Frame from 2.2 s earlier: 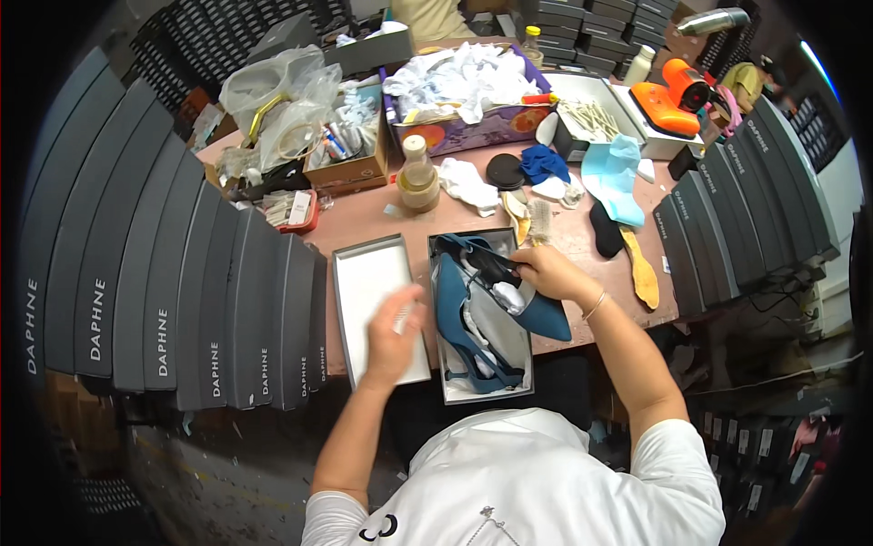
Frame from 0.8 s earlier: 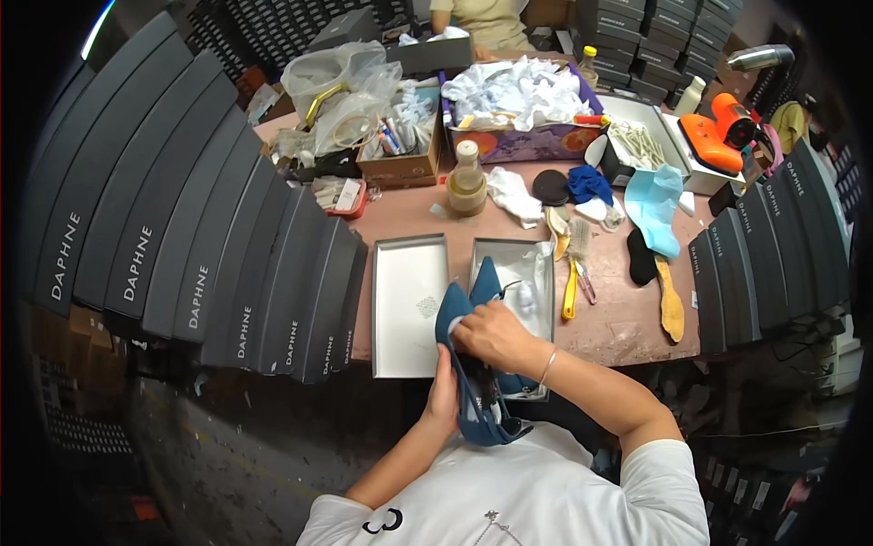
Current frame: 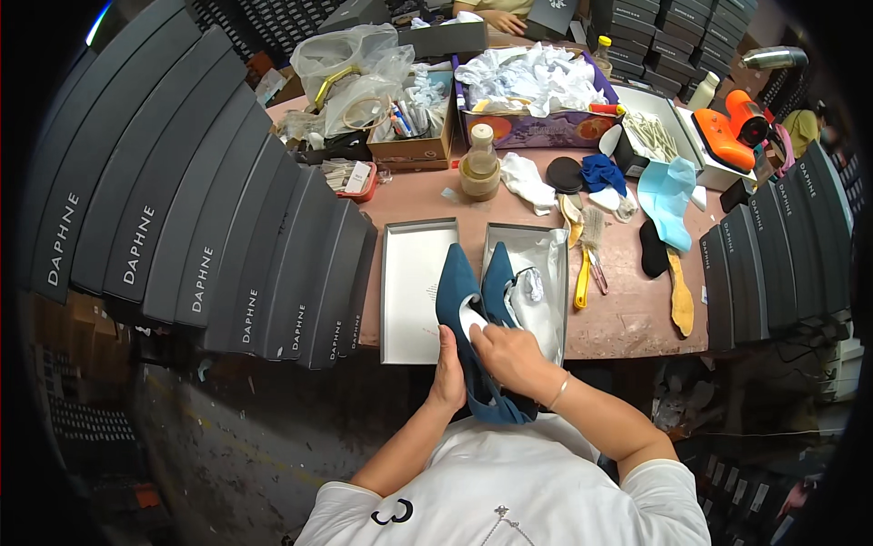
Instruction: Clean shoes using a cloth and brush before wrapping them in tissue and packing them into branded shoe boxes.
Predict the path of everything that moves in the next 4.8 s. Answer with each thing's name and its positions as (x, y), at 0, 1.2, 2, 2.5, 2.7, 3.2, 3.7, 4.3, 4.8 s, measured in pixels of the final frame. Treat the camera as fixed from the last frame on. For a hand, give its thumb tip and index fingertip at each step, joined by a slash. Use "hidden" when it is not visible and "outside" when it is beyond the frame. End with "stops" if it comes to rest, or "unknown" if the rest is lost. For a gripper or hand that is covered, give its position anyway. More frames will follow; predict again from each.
teal high-heeled shoe: (468, 334) (478, 350) (444, 324) (457, 310) (467, 310) (442, 298) (471, 307) (515, 289) (514, 304)
black oval sponge: (653, 250) (653, 250) (653, 250) (653, 250) (653, 250) (653, 250) (653, 250) (654, 245) (531, 284)
white paper stuffing wad: (471, 318) (473, 324) (439, 284) (437, 275) hidden hidden hidden hidden hidden
left hand: (438, 326)/(479, 320) (457, 337)/(489, 335) (438, 303)/(472, 309) (411, 301)/(435, 295) (400, 285)/(441, 272) (445, 304)/(452, 264) (477, 347)/(487, 334) (515, 318)/(519, 323) (521, 338)/(521, 332)
right hand: (482, 343)/(477, 331) (476, 336)/(492, 323) (506, 363)/(507, 307) (486, 361)/(473, 322) (557, 309)/(516, 308) (522, 323)/(480, 329) (611, 319)/(599, 317) (648, 261)/(659, 259) (574, 293)/(567, 265)

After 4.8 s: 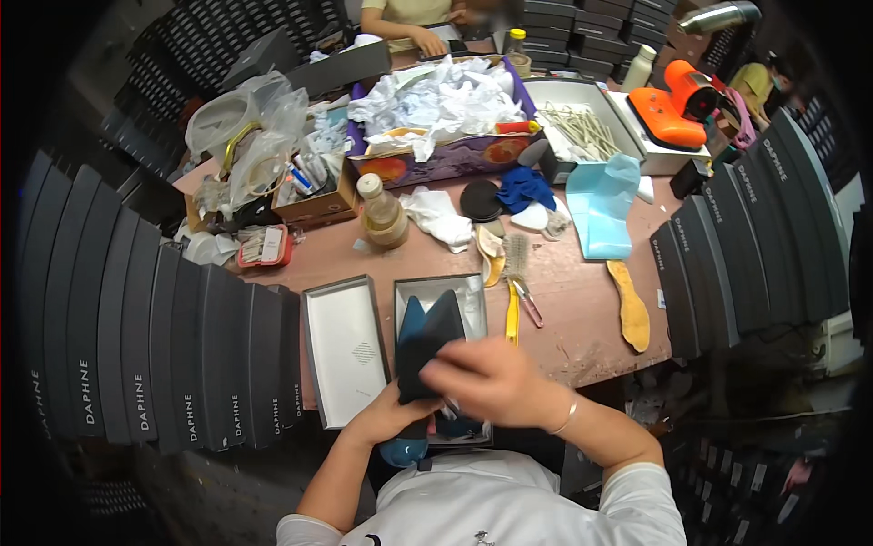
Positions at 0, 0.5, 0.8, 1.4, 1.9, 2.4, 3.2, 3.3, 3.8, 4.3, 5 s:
teal high-heeled shoe: (424, 371) (390, 397) (382, 401) (398, 403) (393, 407) (395, 412) (385, 406) (366, 410) (333, 409) (316, 383) (324, 339)
black oval sponge: (428, 358) (566, 256) stops
yellow-handled brush: (514, 284) (514, 284) (514, 284) (515, 278) (545, 265) (430, 375) (401, 463) (478, 290) (403, 332) (408, 422) (560, 303)
left hand: (434, 407)/(437, 397) (372, 419)/(409, 406) (380, 424)/(402, 404) (406, 424)/(419, 412) (402, 425)/(420, 413) (413, 426)/(420, 418) (390, 445)/(392, 433) (386, 446)/(387, 432) (292, 380)/(357, 384) (261, 352)/(319, 338) (336, 344)/(315, 323)
right hand: (483, 356)/(465, 332) (515, 293)/(529, 283) (522, 302)/(531, 294) (519, 296)/(527, 272) (551, 283)/(561, 250) (500, 373)/(492, 357) (475, 394)/(449, 385) (505, 345)/(483, 332) (439, 372)/(413, 341) (451, 448)/(424, 427) (500, 347)/(504, 326)

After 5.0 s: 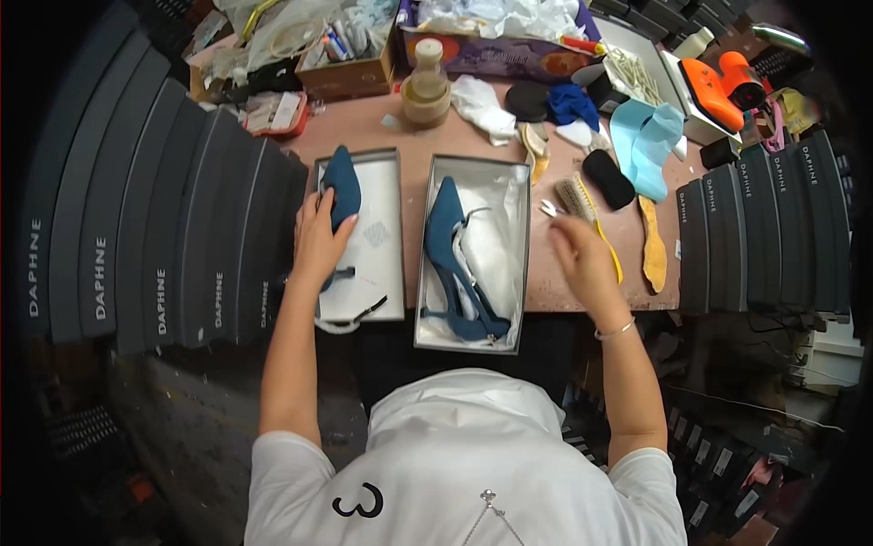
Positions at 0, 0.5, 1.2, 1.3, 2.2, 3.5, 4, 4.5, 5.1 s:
teal high-heeled shoe: (338, 212) (323, 225) stops
white paper stuffing wad: hidden (462, 225) (517, 223) (469, 249) (461, 255) hidden hidden (448, 231) (448, 231)
left hand: (351, 219)/(329, 194) (435, 256)/(418, 228) (421, 231)/(462, 237) (416, 235)/(458, 237) (434, 240)/(470, 242) (455, 313)/(438, 275) (366, 375)/(351, 363) (352, 366)/(347, 368) (382, 353)/(380, 347)
right hand: (543, 246)/(549, 226) (453, 282)/(465, 270) (519, 241)/(527, 210) (482, 255)/(484, 226) (471, 279)/(469, 241) (467, 226)/(475, 183) (451, 226)/(454, 195) (457, 83)/(461, 50) (431, 289)/(439, 271)

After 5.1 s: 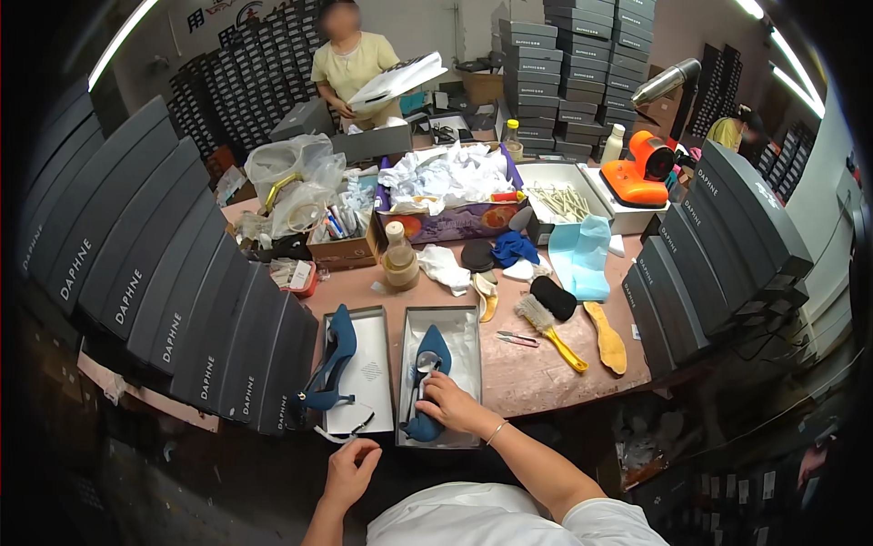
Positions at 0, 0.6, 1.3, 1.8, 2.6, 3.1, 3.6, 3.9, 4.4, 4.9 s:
teal high-heeled shoe: (428, 382) (422, 384) (423, 378) (397, 382) (415, 429) (423, 462) (423, 454) (408, 446) (408, 442) (409, 422)
black oval sponge: (552, 298) (552, 298) (552, 298) (552, 298) (552, 298) (552, 298) (552, 298) (552, 298) (552, 298) (535, 286)
yellow-handled brush: (551, 333) (551, 333) (551, 333) (551, 333) (569, 348) (522, 356) (513, 331) (515, 353) (508, 363) (511, 335)
open grey shoe box: (439, 375) (439, 375) (439, 375) (439, 375) (439, 375) (439, 375) (439, 375) (457, 370) (427, 383) (427, 383)
left hand: (379, 453)/(377, 450) (377, 422)/(375, 416) (414, 381)/(399, 356) (367, 353)/(420, 351) (403, 385)/(443, 387) (413, 414)/(456, 423) (403, 409)/(449, 416) (389, 402)/(432, 395) (385, 399)/(420, 385) (389, 386)/(420, 383)
right hand: (418, 407)/(424, 395) (422, 424)/(428, 403) (417, 441)/(425, 415) (538, 363)/(542, 343) (561, 353)/(562, 341) (514, 398)/(501, 373) (522, 355)/(517, 330) (499, 364)/(517, 331) (513, 392)/(500, 367) (535, 301)/(535, 284)

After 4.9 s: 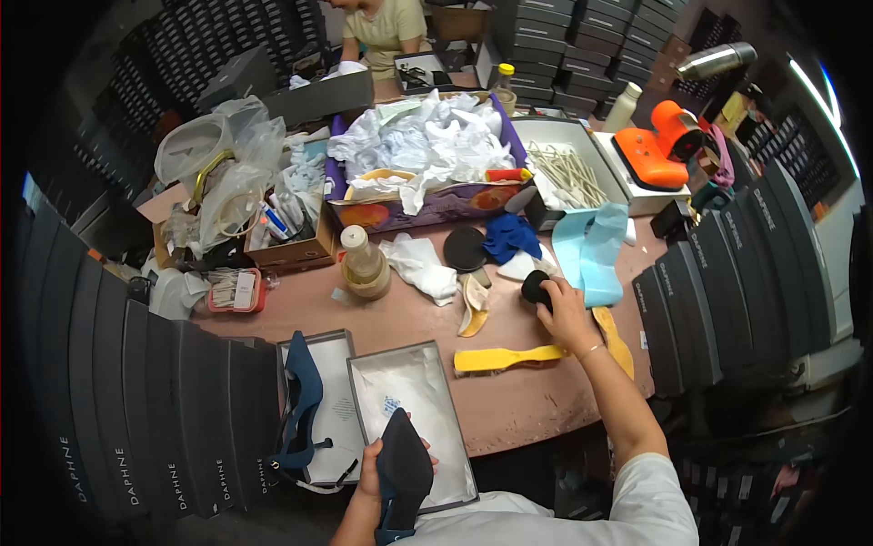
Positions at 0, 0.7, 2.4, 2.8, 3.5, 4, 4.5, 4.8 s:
teal high-heeled shoe: (300, 401) (300, 401) (300, 401) (300, 401) (296, 396) (334, 437) (327, 398) (327, 422)
teal high-heeled shoe: (402, 475) (415, 492) (362, 437) (358, 428) (425, 420) stops
black oval sponge: (539, 288) (421, 477) (443, 477) (472, 465) (455, 451) (448, 450) (510, 380) (507, 409)
left hand: (374, 438)/(407, 419) (388, 460)/(431, 452) (332, 447)/(387, 454) (325, 450)/(388, 453) (312, 408)/(301, 393) (335, 456)/(357, 431) (342, 420)/(321, 396) (298, 421)/(311, 406)
right hand: (538, 305)/(538, 284) (453, 457)/(436, 446) (470, 493)/(444, 490) (494, 485)/(475, 474) (474, 473)/(461, 453) (462, 471)/(439, 466) (498, 380)/(502, 347) (398, 474)/(388, 452)

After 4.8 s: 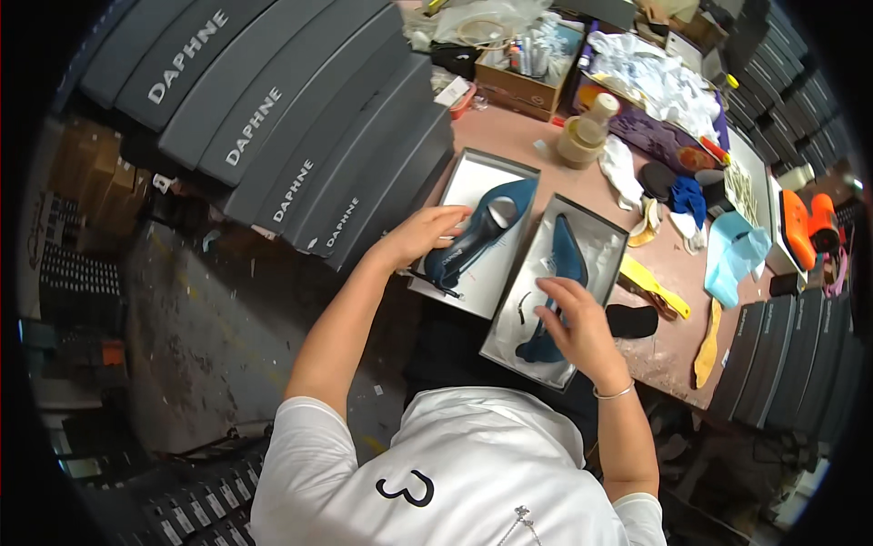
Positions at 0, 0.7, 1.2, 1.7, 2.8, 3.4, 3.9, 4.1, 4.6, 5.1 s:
teal high-heeled shoe: (480, 235) (487, 249) (483, 250) (466, 246) (461, 218) (480, 222) stops
teal high-heeled shoe: (563, 280) (563, 280) (568, 286) (638, 305) (718, 322) (700, 325) stops
white tissue paper sheet: (535, 289) (535, 289) (535, 289) (535, 289) (535, 289) (565, 288) (560, 289) (570, 289) (538, 289) (536, 279)
white paper stuffing wad: (502, 212) (499, 224) (499, 224) hidden (469, 186) (487, 197) stops
left hand: (456, 216)/(469, 214) (408, 292)/(435, 266) (461, 240)/(463, 227) (467, 244)/(487, 238) (453, 215)/(456, 211) (552, 357)/(558, 299) (557, 349)/(571, 299) (549, 336)/(552, 286) (481, 293)/(484, 292) (473, 280)/(479, 279)
right hand: (538, 310)/(543, 284) (557, 308)/(559, 279) (556, 359)/(571, 320) (689, 380)/(677, 324) (721, 369)/(722, 346) (565, 322)/(567, 317) (585, 312)/(586, 307) (542, 347)/(535, 334) (583, 258)/(584, 248) (585, 259)/(582, 248)

